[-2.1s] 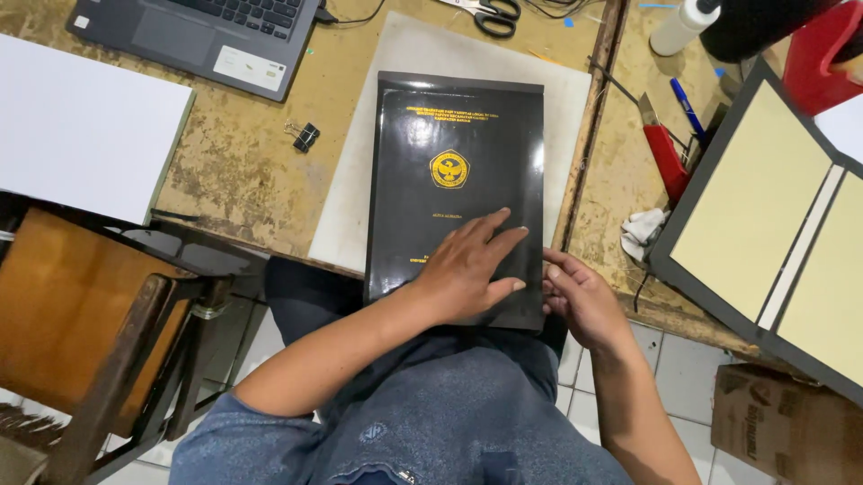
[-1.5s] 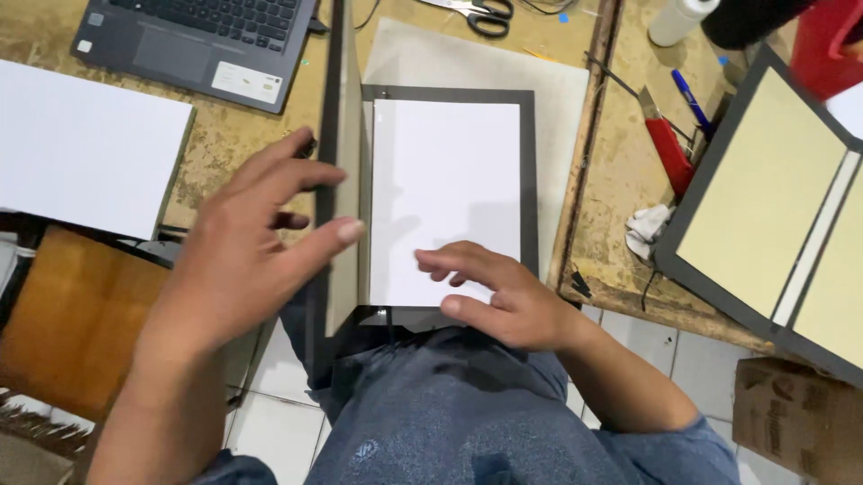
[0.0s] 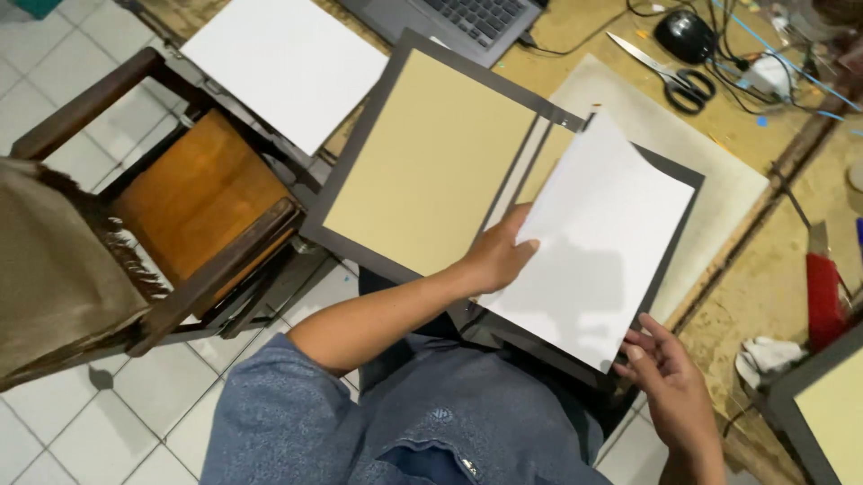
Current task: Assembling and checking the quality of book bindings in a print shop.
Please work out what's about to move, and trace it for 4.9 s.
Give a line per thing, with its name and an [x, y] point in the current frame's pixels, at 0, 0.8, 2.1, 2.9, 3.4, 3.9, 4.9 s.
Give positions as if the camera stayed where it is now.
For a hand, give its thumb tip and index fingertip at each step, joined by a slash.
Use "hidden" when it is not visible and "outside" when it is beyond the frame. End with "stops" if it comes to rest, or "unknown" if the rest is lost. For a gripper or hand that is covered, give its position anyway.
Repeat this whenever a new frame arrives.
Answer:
black book cover with yellow lining: [510, 195] [510, 195] [545, 194] [533, 189] stops
black book cover with yellow lining: [829, 411] [829, 411] [829, 411] outside outside outside [598, 192]
block of white pages: [593, 242] [273, 47] [381, 98] stops
left hand: [530, 245]/[534, 204] [245, 87]/[244, 83] [401, 108]/[399, 71] [549, 339]/[580, 281] [717, 337]/[729, 290] [739, 311]/[731, 282] [391, 133]/[401, 103]
right hand: [634, 351]/[640, 321] [637, 370]/[650, 351] [640, 346]/[658, 337] outside outside outside [669, 353]/[684, 322]

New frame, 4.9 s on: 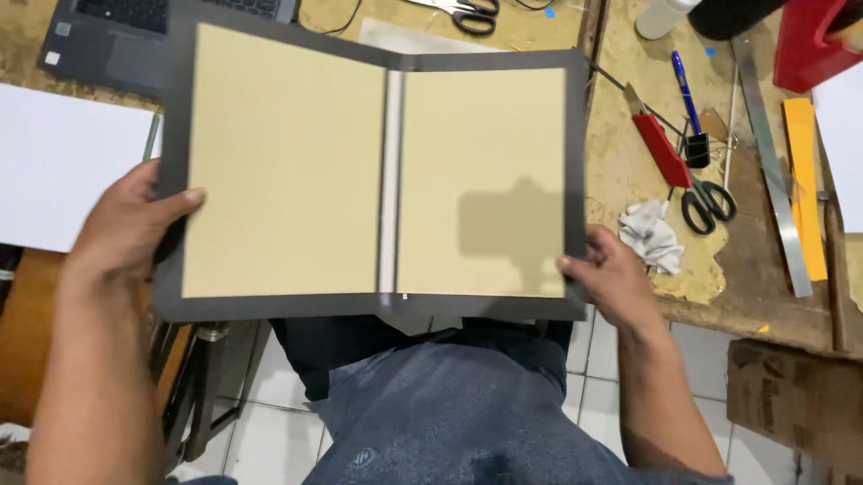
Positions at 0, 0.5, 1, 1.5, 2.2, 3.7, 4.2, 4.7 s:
black book cover with yellow lining: [383, 171] [383, 171] [537, 198] [545, 200] stops
black book cover with yellow lining: [391, 182] [359, 168] [361, 168] [369, 155] stops
left hand: [193, 202]/[189, 164] [417, 263]/[410, 200] [454, 302]/[447, 250] [449, 295]/[447, 245] [444, 298]/[442, 248] [500, 219]/[503, 160] stops
right hand: [562, 267]/[564, 232] [548, 249]/[564, 228] [538, 271]/[545, 253] [538, 275]/[549, 255] [533, 275]/[548, 243] [540, 270]/[550, 236] [540, 270]/[549, 237] [533, 271]/[547, 237]

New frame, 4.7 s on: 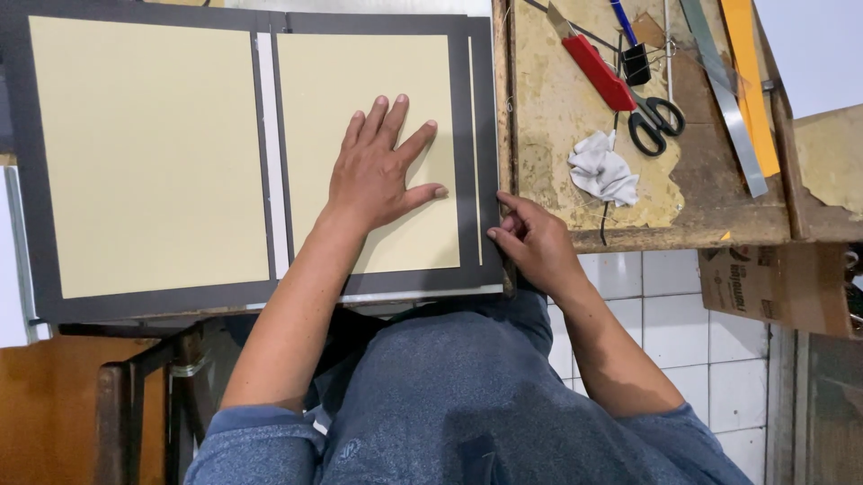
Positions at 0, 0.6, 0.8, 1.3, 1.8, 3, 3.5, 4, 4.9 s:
white cloth rag: [603, 170] [603, 170] [591, 154] [735, 130] [663, 149] [697, 148] [620, 169] [655, 141] [701, 147]
left hand: [447, 193]/[434, 128] [446, 193]/[433, 127] [447, 192]/[432, 128] [448, 188]/[433, 122] [442, 190]/[427, 128] [552, 173]/[548, 164] [593, 135]/[597, 127] [559, 126]/[561, 123] [635, 144]/[622, 86]
right hand: [490, 236]/[497, 197] [536, 193]/[546, 166] [569, 177]/[588, 151] [741, 133]/[744, 131] [685, 148]/[688, 142] [735, 137]/[721, 102] [583, 178]/[609, 123] [670, 123]/[665, 123] [728, 129]/[717, 136]

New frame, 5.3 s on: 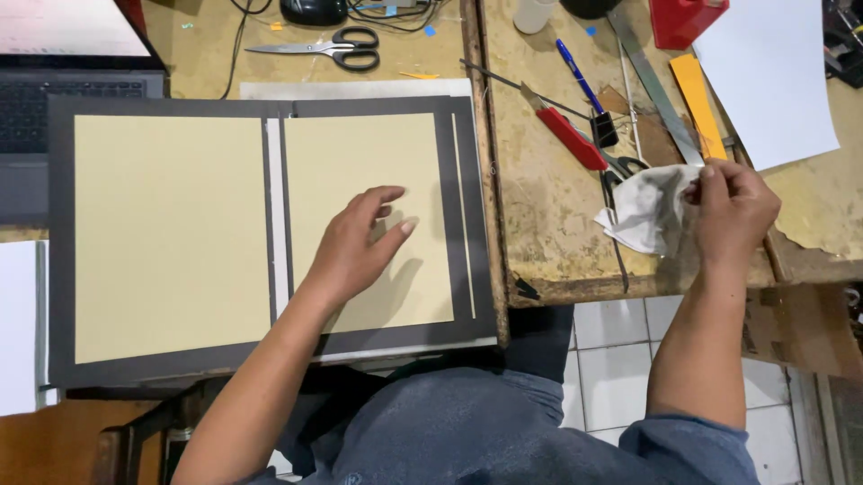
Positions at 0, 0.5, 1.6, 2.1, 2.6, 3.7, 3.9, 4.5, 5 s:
white cloth rag: [654, 209] [614, 188] stops
left hand: [409, 225]/[399, 194] [385, 292]/[380, 258] [418, 271]/[400, 214] [419, 269]/[401, 213] unknown
right hand: [713, 171]/[705, 169] [604, 156]/[610, 141] [460, 236]/[461, 208] stops

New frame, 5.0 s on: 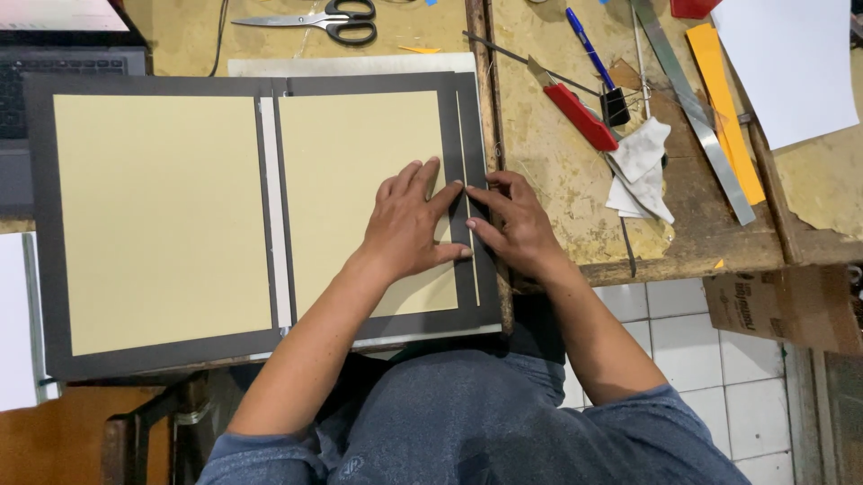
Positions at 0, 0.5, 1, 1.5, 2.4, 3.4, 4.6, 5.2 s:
left hand: [465, 254]/[457, 187] [455, 202]/[448, 126] [453, 203]/[444, 121] [452, 207]/[442, 117] [451, 207]/[442, 117] [453, 208]/[443, 117] [351, 373]/[346, 360] [329, 392]/[311, 382]
right hand: [468, 221]/[467, 189] [467, 221]/[466, 189] [469, 221]/[467, 189] [471, 243]/[470, 194] [467, 259]/[467, 196] [467, 257]/[466, 194] [502, 232]/[509, 209] [509, 230]/[517, 200]

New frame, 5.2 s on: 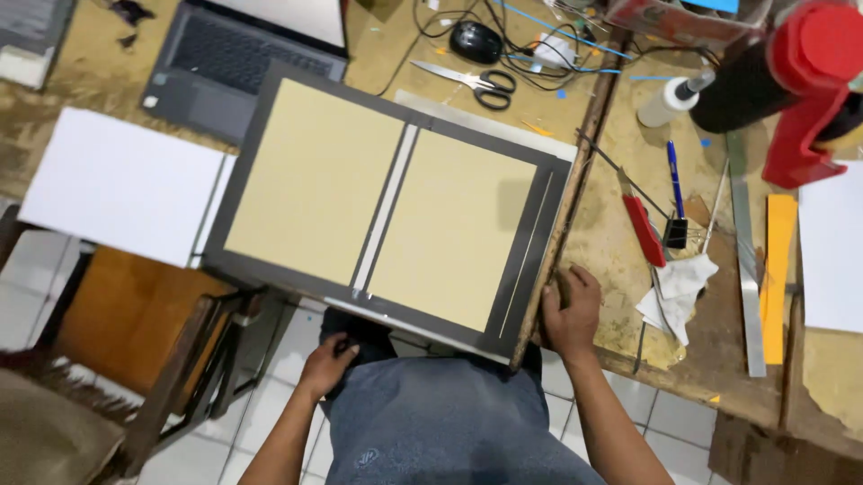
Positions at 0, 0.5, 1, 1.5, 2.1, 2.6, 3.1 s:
left hand: [355, 350]/[343, 337] outside outside outside outside outside outside
right hand: [546, 291]/[561, 271] [596, 266]/[617, 240] [225, 462]/[204, 448] outside outside outside outside

